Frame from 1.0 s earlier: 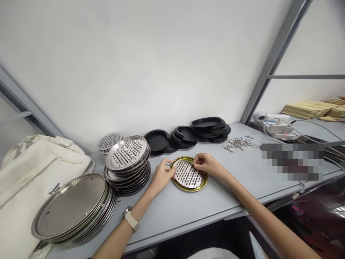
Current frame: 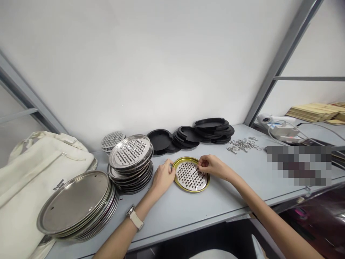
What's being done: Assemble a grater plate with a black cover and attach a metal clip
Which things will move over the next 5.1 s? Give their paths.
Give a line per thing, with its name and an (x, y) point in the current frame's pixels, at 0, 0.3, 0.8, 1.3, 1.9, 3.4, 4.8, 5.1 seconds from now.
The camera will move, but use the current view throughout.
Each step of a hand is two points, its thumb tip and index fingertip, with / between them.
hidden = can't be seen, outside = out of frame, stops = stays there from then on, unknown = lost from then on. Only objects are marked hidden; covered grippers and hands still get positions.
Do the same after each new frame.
gold round metal tray: (191, 175) (191, 174) (191, 173) (191, 173) (191, 173) (190, 175) (193, 184) (192, 183)
small flat perforated metal disc: (191, 176) (192, 174) (192, 173) (191, 173) (190, 172) (190, 175) (192, 183) (192, 182)
right hand: (201, 168)/(200, 169) (199, 166)/(200, 168) (198, 164)/(199, 166) (197, 163)/(199, 166) (197, 163)/(198, 165) (201, 167)/(203, 165) (185, 167)/(183, 169) (185, 168)/(184, 170)

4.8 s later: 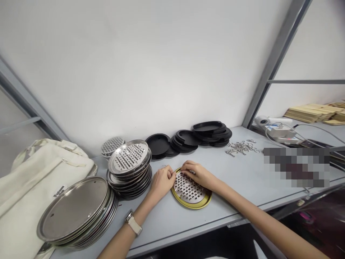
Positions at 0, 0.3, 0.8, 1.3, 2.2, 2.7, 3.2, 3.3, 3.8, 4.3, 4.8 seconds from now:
right hand: (184, 171)/(181, 174) (184, 172)/(182, 174) (185, 168)/(183, 172) (186, 167)/(186, 173) (192, 162)/(189, 171) (188, 166)/(187, 174) (186, 169)/(185, 174) (188, 167)/(186, 172) (189, 177)/(186, 172) (192, 190)/(185, 174) (192, 190)/(185, 174)

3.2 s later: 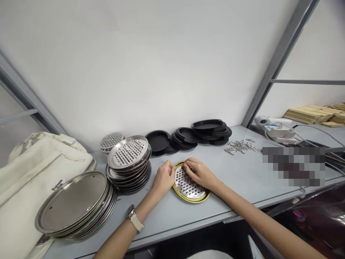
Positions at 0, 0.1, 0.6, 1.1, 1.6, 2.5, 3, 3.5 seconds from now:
right hand: (186, 165)/(184, 171) (187, 164)/(184, 168) (188, 174)/(185, 169) (190, 186)/(184, 171) (191, 186)/(184, 170) (190, 177)/(184, 170) (189, 176)/(183, 168) (195, 180)/(191, 174)

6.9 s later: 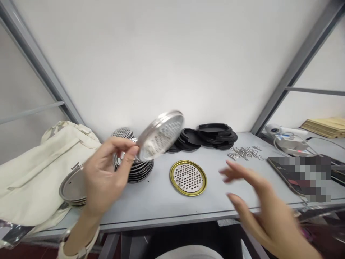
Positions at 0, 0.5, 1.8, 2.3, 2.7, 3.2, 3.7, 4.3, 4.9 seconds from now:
rimmed silver grater plate: (160, 136) (191, 174) (189, 177) (188, 177) (189, 177) (193, 179) (196, 181) (198, 191) (192, 168)
left hand: (137, 150)/(136, 146) (175, 171)/(173, 168) (173, 172)/(173, 173) (173, 172)/(173, 168) (181, 165)/(176, 165) (184, 161)/(183, 165) (187, 163)/(188, 167) (194, 169)/(192, 173) (180, 154)/(182, 157)
right hand: (229, 199)/(231, 168) (206, 169)/(204, 163) (206, 171)/(203, 167) (205, 172)/(204, 167) (206, 171)/(205, 166) (207, 169)/(207, 177) (209, 168)/(212, 178) (208, 169)/(211, 179) (206, 173)/(215, 188)

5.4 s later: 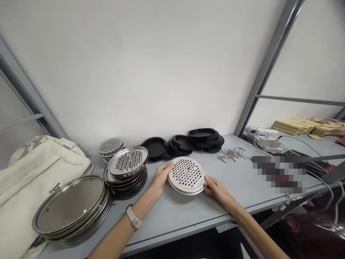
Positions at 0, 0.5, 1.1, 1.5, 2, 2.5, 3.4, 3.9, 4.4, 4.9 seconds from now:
rimmed silver grater plate: (187, 175) (190, 171) (182, 170) (183, 171) (187, 177) (187, 180) stops
black round plastic cover: (154, 147) (154, 147) (154, 147) (154, 147) (175, 141) (203, 179) (196, 180) (194, 181) stops
right hand: (203, 175)/(211, 191) (204, 175)/(212, 186) (203, 163)/(205, 169) (161, 140)/(165, 140) (185, 133)/(189, 137) (214, 173)/(223, 183) (209, 176)/(206, 170) (208, 177)/(204, 171) stops

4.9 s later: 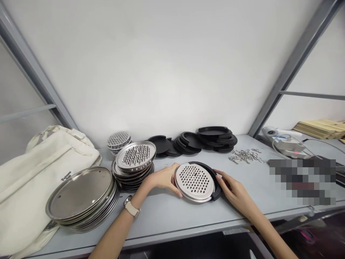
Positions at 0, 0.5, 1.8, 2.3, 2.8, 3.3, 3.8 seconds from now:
black round plastic cover: (202, 181) (201, 181) (202, 181) (201, 180) (197, 178) (196, 175) (196, 180)
left hand: (181, 198)/(184, 169) (182, 199)/(185, 170) (193, 201)/(187, 166) (193, 202)/(184, 168) (188, 174)/(179, 170) (184, 167)/(183, 167) (183, 167)/(180, 168)
right hand: (218, 177)/(212, 171) (218, 177)/(212, 170) (219, 177)/(210, 170) (212, 185)/(212, 166) (212, 187)/(211, 166) (215, 180)/(210, 172) (217, 181)/(213, 180)

